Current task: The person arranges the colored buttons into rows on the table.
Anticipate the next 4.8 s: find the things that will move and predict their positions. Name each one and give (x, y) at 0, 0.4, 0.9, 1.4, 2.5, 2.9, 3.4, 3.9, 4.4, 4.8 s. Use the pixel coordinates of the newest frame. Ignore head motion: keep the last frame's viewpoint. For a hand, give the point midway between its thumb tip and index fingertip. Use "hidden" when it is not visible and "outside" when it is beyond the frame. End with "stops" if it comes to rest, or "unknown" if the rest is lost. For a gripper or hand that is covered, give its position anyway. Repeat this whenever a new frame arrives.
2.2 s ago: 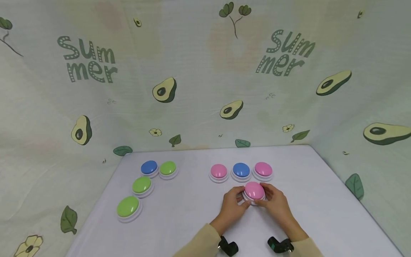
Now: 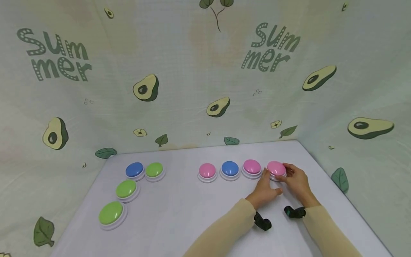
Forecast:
left hand: (280, 181) (279, 179) (279, 178) (279, 179) (272, 192) (240, 198) (192, 208) (134, 207) (108, 215) (103, 216)
right hand: (284, 172) (283, 170) (282, 170) (283, 171) (278, 174) (241, 181) (194, 199) (163, 214) (158, 217) (154, 216)

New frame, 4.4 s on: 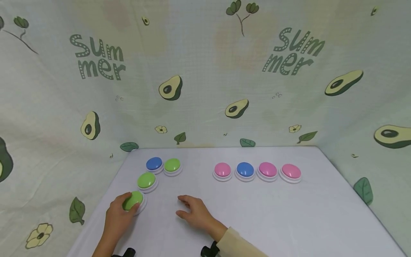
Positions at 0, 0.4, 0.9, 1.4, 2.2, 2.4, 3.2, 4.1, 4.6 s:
green button with white base: (134, 201) (134, 202) (136, 202) (148, 206) (160, 206) (167, 205) (200, 196) (222, 194) (225, 193)
left hand: (132, 202) (128, 203) (129, 207) (142, 212) (155, 212) (161, 210) (194, 200) (218, 197) (220, 197)
right hand: (176, 208) (173, 207) (165, 205) (163, 205) (164, 209) (170, 207) (204, 200) (227, 197) (230, 197)

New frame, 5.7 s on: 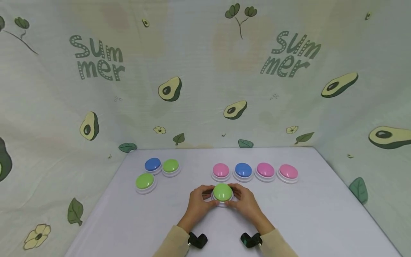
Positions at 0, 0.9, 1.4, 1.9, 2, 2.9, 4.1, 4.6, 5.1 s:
green button with white base: (145, 183) (145, 183) (145, 182) (145, 181) (145, 181) (159, 185) (169, 189) (176, 192) (187, 189)
left hand: (218, 197) (187, 190) (144, 180) (138, 182) (139, 183) (154, 189) (164, 194) (172, 196) (183, 193)
right hand: (228, 197) (222, 189) (200, 188) (180, 200) (179, 199) (173, 194) (173, 191) (181, 194) (193, 192)

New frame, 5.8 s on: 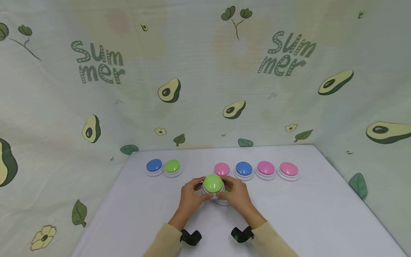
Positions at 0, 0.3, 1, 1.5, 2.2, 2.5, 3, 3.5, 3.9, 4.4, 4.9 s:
green button with white base: (213, 185) (224, 185) (243, 186) (251, 187) (252, 189) stops
left hand: (210, 188) (221, 187) (240, 189) (248, 191) (250, 194) (250, 195) (250, 195) (249, 195) (247, 190) (223, 188) (180, 183)
right hand: (220, 187) (231, 187) (250, 189) (257, 191) (257, 193) (257, 192) (257, 193) (257, 192) (256, 193) (258, 186) (220, 189)

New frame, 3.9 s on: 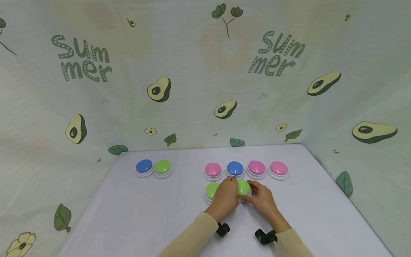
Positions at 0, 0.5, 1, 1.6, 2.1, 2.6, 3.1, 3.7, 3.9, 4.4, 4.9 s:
blue button with white base: (145, 168) (145, 168) (145, 168) (144, 167) (144, 167) (142, 171) (146, 180) (161, 190) (163, 192) (165, 194) (171, 192)
left hand: (238, 190) (214, 188) (170, 184) (145, 173) (143, 169) (140, 174) (144, 183) (158, 192) (158, 194) (160, 198) (167, 195)
right hand: (247, 192) (248, 186) (211, 190) (178, 201) (170, 204) (168, 204) (167, 200) (169, 196) (169, 195) (171, 196) (176, 194)

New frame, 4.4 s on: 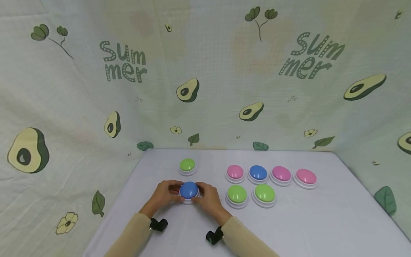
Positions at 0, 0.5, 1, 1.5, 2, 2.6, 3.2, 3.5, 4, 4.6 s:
blue button with white base: (189, 191) (195, 190) (210, 187) (236, 186) (265, 189) (290, 191) (296, 195) stops
left hand: (184, 195) (190, 192) (206, 189) (232, 190) (261, 193) (285, 197) (298, 203) stops
right hand: (194, 194) (200, 192) (217, 189) (244, 189) (274, 194) (299, 196) (305, 199) (303, 200) stops

